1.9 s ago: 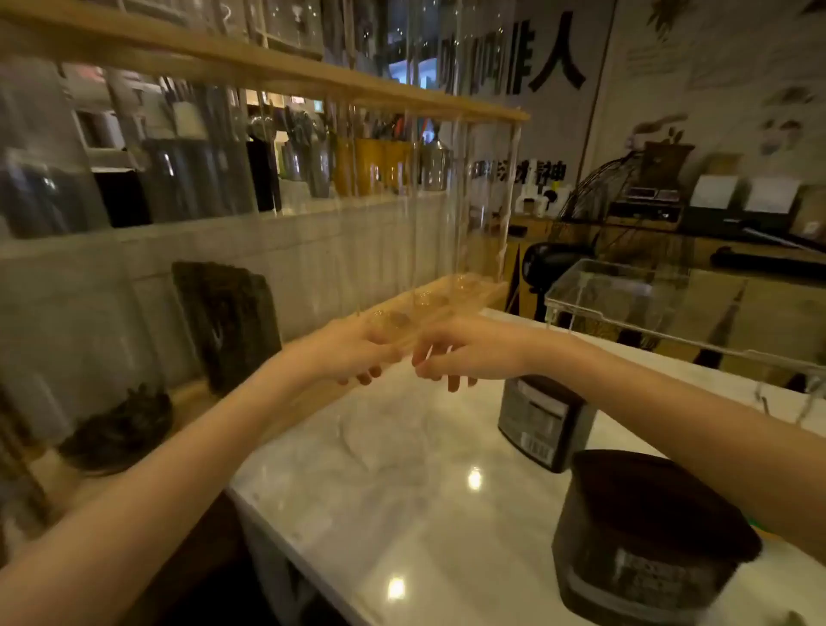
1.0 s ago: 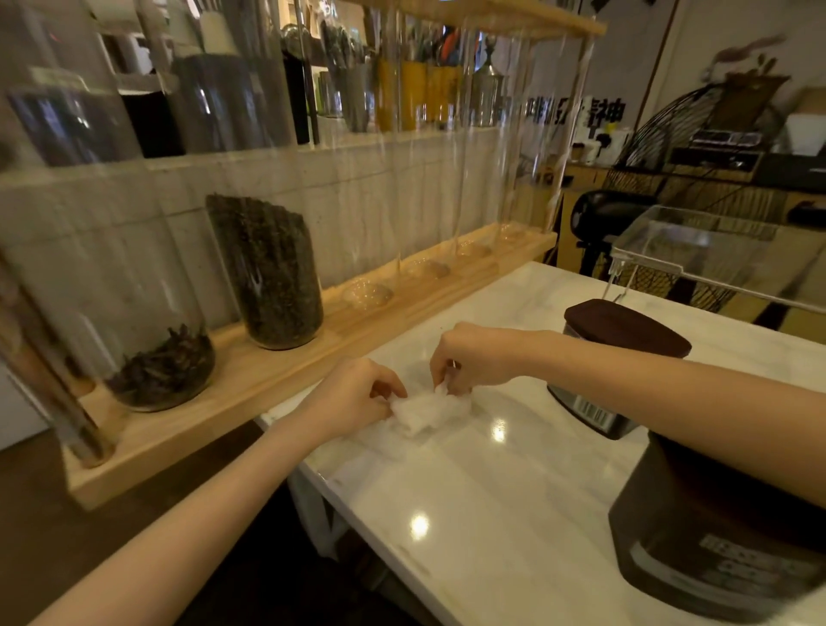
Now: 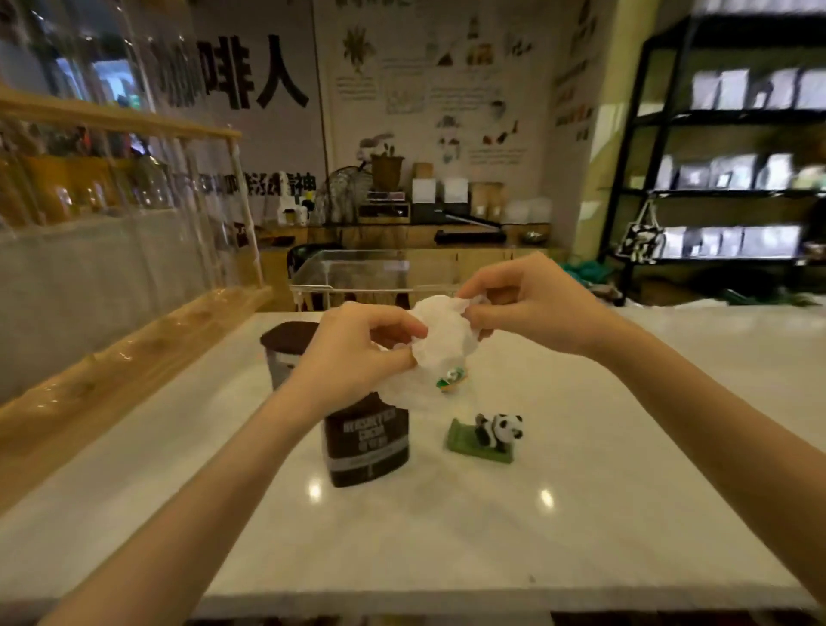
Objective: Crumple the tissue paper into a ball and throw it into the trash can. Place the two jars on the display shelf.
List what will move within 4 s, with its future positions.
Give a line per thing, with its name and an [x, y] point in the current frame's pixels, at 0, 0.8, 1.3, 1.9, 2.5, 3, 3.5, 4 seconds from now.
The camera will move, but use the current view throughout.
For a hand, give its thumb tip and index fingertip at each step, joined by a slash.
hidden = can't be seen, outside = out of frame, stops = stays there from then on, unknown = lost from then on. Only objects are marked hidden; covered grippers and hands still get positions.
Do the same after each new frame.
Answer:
white tissue paper: [440, 336] outside outside outside outside hidden hidden hidden
left hand: [423, 350]/[436, 328] outside outside outside outside [578, 537]/[554, 486] [376, 458]/[315, 384] [353, 454]/[340, 394]
right hand: [459, 314]/[443, 305] outside outside outside outside [583, 549]/[558, 525] [412, 427]/[412, 366] [392, 429]/[380, 380]

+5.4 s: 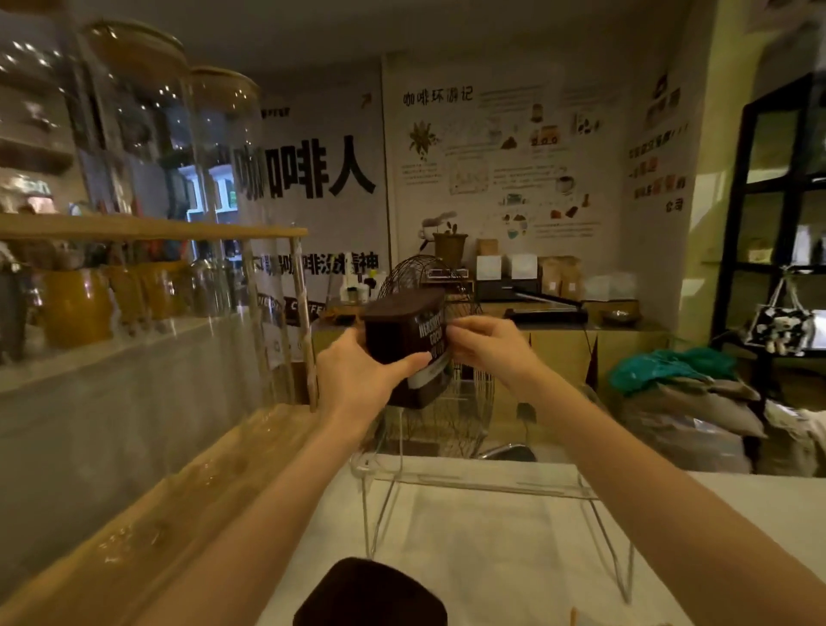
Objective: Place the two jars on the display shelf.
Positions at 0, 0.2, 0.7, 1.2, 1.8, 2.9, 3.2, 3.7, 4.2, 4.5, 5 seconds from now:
brown Hershey's cocoa jar: [408, 346] [411, 369] [409, 378] [405, 375] [399, 364] stops
brown Hershey's cocoa jar: [370, 600] [370, 600] [370, 600] [370, 600] [370, 600] outside outside [388, 488] [471, 365] [470, 376] [463, 386]
left hand: [429, 355]/[381, 330] [433, 373]/[384, 354] [432, 384]/[379, 365] [428, 381]/[369, 359] [401, 430]/[372, 355] outside/[331, 607] outside/[346, 589] [404, 548]/[379, 455] [469, 383]/[453, 325] [466, 386]/[458, 354] [458, 391]/[451, 365]
right hand: [448, 332]/[441, 324] [448, 357]/[440, 348] [449, 395]/[438, 365] [447, 405]/[434, 376] [441, 429]/[426, 400] outside outside [424, 546]/[409, 490] [481, 400]/[481, 373] [479, 402]/[482, 383] [469, 409]/[480, 396]

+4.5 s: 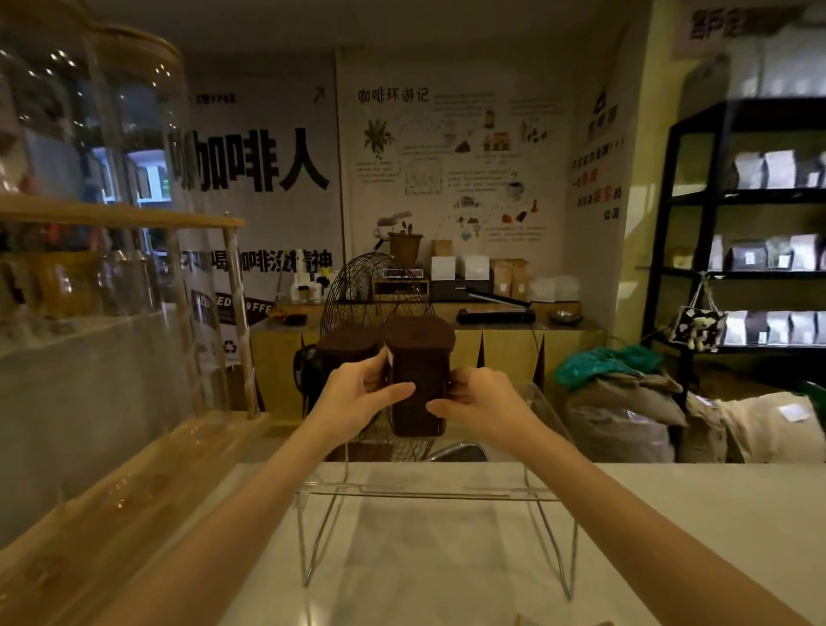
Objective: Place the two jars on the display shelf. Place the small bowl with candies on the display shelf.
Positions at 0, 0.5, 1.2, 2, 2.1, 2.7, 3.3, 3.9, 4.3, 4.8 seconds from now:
small bowl with green candies: outside outside outside outside outside outside outside [555, 458] [527, 375] [510, 398]
left hand: [412, 386]/[405, 352] [405, 392]/[399, 365] [403, 377]/[389, 361] [406, 364]/[384, 377] [418, 379]/[397, 375] outside outside [548, 492]/[554, 502] [521, 374]/[525, 387] [503, 394]/[498, 404]
right hand: [427, 403]/[430, 382] [416, 410]/[429, 397] [428, 421]/[426, 393] [451, 498]/[442, 458] [484, 544]/[467, 490] outside outside [629, 488]/[622, 516] [565, 381]/[562, 395] [541, 398]/[540, 411]

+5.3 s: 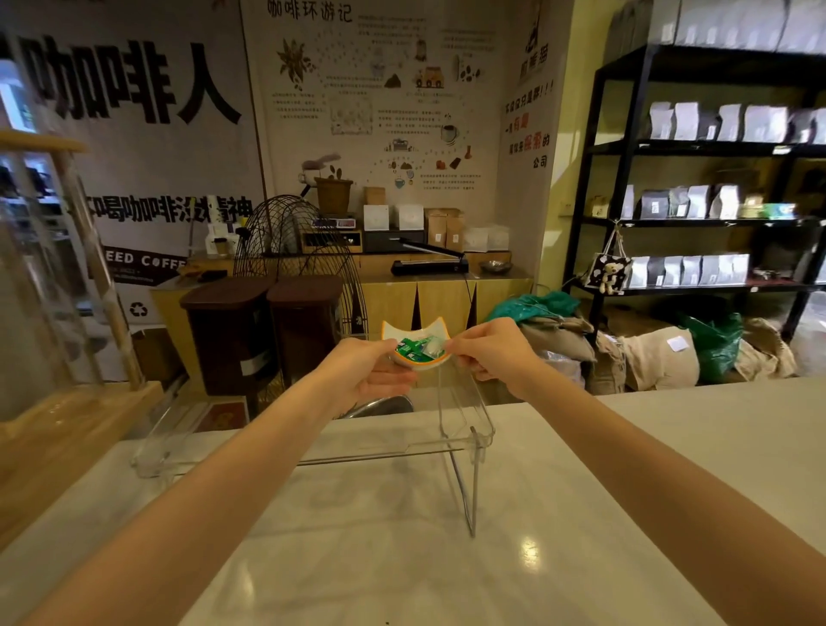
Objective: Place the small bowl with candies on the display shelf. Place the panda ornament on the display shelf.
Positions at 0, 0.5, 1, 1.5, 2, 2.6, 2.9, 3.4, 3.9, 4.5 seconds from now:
panda ornament on green base: outside outside outside outside outside [558, 624] [490, 434] [438, 369] stops
left hand: [402, 345]/[407, 357] [408, 335]/[389, 343] [472, 420]/[455, 350] outside outside outside [443, 479]/[451, 429] [406, 394]/[414, 367] [407, 399]/[411, 379] [409, 392]/[410, 374]
right hand: [442, 344]/[446, 351] [450, 354]/[451, 328] [578, 567]/[552, 463] outside outside outside/[580, 585] [520, 439]/[499, 398] [451, 365]/[452, 329] [449, 366]/[451, 340] [447, 362]/[453, 337]

